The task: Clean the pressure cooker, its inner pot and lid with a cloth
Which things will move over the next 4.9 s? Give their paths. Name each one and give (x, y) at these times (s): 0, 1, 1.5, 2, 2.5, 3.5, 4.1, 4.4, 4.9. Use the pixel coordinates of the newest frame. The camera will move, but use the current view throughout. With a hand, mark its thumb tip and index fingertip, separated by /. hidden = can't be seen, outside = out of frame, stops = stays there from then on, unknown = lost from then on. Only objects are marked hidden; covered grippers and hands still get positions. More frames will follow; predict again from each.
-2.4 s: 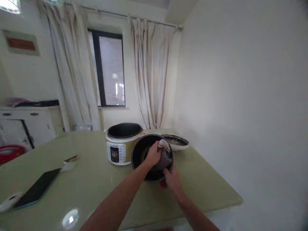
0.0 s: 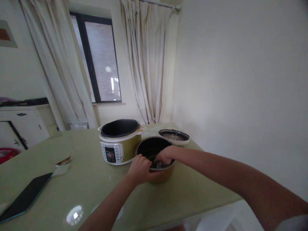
golden inner pot with black interior: (155, 160) (155, 161) (155, 162) (155, 168) (152, 167) (152, 168) (154, 163) (154, 159) (152, 152)
gray-purple cloth: (158, 164) (174, 150) (184, 163) (181, 154) (167, 143) (167, 143) (161, 149) (168, 146) (157, 154)
left hand: (160, 171)/(148, 170) (159, 171)/(149, 171) (157, 170)/(149, 177) (153, 173)/(143, 185) (142, 170)/(136, 186) (138, 170)/(134, 184) (150, 156)/(146, 173) (145, 169)/(142, 166) (151, 161)/(150, 173)
right hand: (158, 164)/(156, 163) (176, 148)/(171, 142) (185, 165)/(188, 156) (183, 151)/(180, 144) (163, 154)/(167, 142) (162, 136)/(159, 138) (163, 155)/(161, 136) (168, 150)/(168, 134) (158, 162)/(158, 145)

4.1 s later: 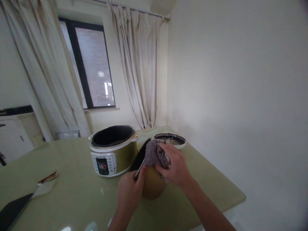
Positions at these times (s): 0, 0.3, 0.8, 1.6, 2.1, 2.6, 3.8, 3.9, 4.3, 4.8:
golden inner pot with black interior: (150, 172) (150, 167) (148, 159) (151, 164) (147, 161) (149, 165) (151, 162) (151, 162) (150, 163) (153, 161)
gray-purple cloth: (157, 156) (164, 151) (154, 162) (158, 146) (166, 160) (170, 148) (167, 167) (169, 167) (174, 161) (174, 166)
left hand: (146, 164)/(142, 184) (140, 179)/(138, 176) (147, 169)/(146, 182) (148, 172)/(143, 189) (156, 167)/(154, 175) (150, 179)/(142, 184) (155, 174)/(150, 179) (156, 177)/(151, 177) (153, 175)/(144, 181) (152, 174)/(148, 172)
right hand: (159, 161)/(157, 142) (164, 156)/(163, 139) (155, 170)/(154, 151) (156, 151)/(155, 138) (165, 166)/(168, 151) (169, 154)/(170, 141) (167, 175)/(170, 158) (169, 174)/(172, 157) (171, 167)/(174, 155) (173, 171)/(176, 158)

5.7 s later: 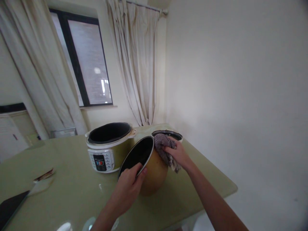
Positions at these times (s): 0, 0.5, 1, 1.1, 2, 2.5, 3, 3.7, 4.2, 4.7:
golden inner pot with black interior: (146, 166) (145, 159) (143, 168) (142, 169) (144, 169) (146, 163) (144, 167) (148, 165) (147, 160) (145, 163)
gray-purple cloth: (166, 148) (148, 168) (152, 139) (152, 141) (138, 156) (142, 141) (149, 136) (141, 147) (143, 136) (142, 138)
left hand: (147, 168)/(144, 179) (139, 168)/(143, 175) (136, 177)/(132, 190) (135, 177)/(129, 192) (139, 164)/(138, 168) (143, 176)/(143, 178) (142, 174)/(140, 172) (146, 154)/(145, 157) (143, 168)/(143, 171) (141, 170)/(141, 177)
right hand: (163, 148)/(162, 139) (148, 183)/(146, 157) (147, 137)/(146, 137) (145, 136)/(146, 138) (139, 169)/(135, 147) (143, 145)/(140, 132) (144, 137)/(146, 136) (143, 154)/(138, 138) (142, 139)/(142, 130) unknown

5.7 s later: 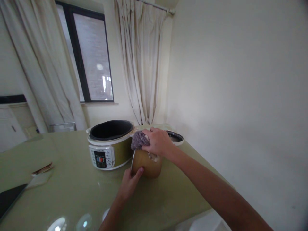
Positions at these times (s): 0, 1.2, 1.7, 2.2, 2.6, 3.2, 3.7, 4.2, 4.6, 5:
golden inner pot with black interior: (147, 160) (150, 163) (148, 163) (145, 172) (146, 170) (149, 166) (145, 166) (141, 170) (145, 167) (145, 166)
gray-purple cloth: (141, 141) (145, 140) (146, 137) (157, 143) (149, 136) (145, 140) (147, 135) (151, 137) (142, 139) (143, 139)
left hand: (143, 167)/(143, 168) (148, 158)/(145, 165) (142, 174)/(142, 184) (137, 179)/(132, 197) (139, 175)/(136, 188) (147, 170)/(143, 166) (141, 182)/(137, 179) (134, 189)/(130, 180) (143, 169)/(139, 167) (142, 170)/(138, 168)
right hand: (141, 147)/(143, 135) (146, 145)/(145, 133) (145, 141)/(145, 131) (149, 140)/(151, 142) (147, 137)/(149, 134) (145, 144)/(147, 134) (146, 136)/(147, 132) (147, 138)/(150, 138) (142, 143)/(144, 134) (143, 143)/(145, 132)

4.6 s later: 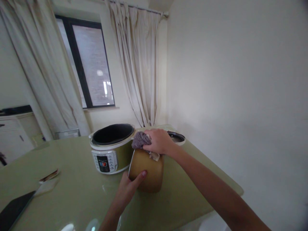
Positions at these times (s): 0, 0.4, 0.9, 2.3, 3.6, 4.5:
gray-purple cloth: (143, 141) (144, 141) (148, 136) (145, 138) (145, 141) (159, 147)
left hand: (145, 171)/(142, 169) (144, 172)/(141, 170) (140, 183)/(138, 183) (143, 180)/(141, 179) (141, 163)/(138, 166) (135, 185)/(133, 185)
right hand: (143, 145)/(144, 136) (144, 145)/(145, 134) (146, 137)/(149, 135) (145, 141)/(146, 134) (145, 145)/(148, 136) (154, 142)/(155, 144)

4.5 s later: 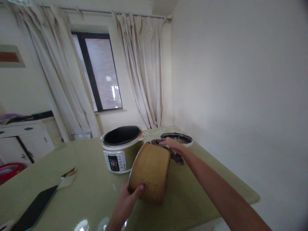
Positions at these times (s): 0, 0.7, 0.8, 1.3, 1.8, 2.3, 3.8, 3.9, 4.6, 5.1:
gray-purple cloth: (166, 148) (149, 144) (149, 144) (155, 140) (161, 142) (147, 147) (151, 142) (148, 145) (157, 141) (154, 140)
left hand: (143, 185)/(141, 185) (144, 163)/(145, 166) (144, 166)/(144, 168) (145, 179)/(144, 181) (142, 180)/(142, 182) (150, 166)/(148, 171) (146, 178)/(145, 179) (148, 174)/(148, 175) (148, 185)/(147, 184) (146, 181)/(145, 181)
right hand: (160, 144)/(161, 146) (149, 149)/(152, 139) (149, 148)/(152, 138) (154, 141)/(157, 138) (157, 143)/(161, 142) (148, 151)/(151, 140) (150, 146)/(153, 140) (149, 149)/(151, 140) (155, 140)/(158, 139) (154, 143)/(157, 139)

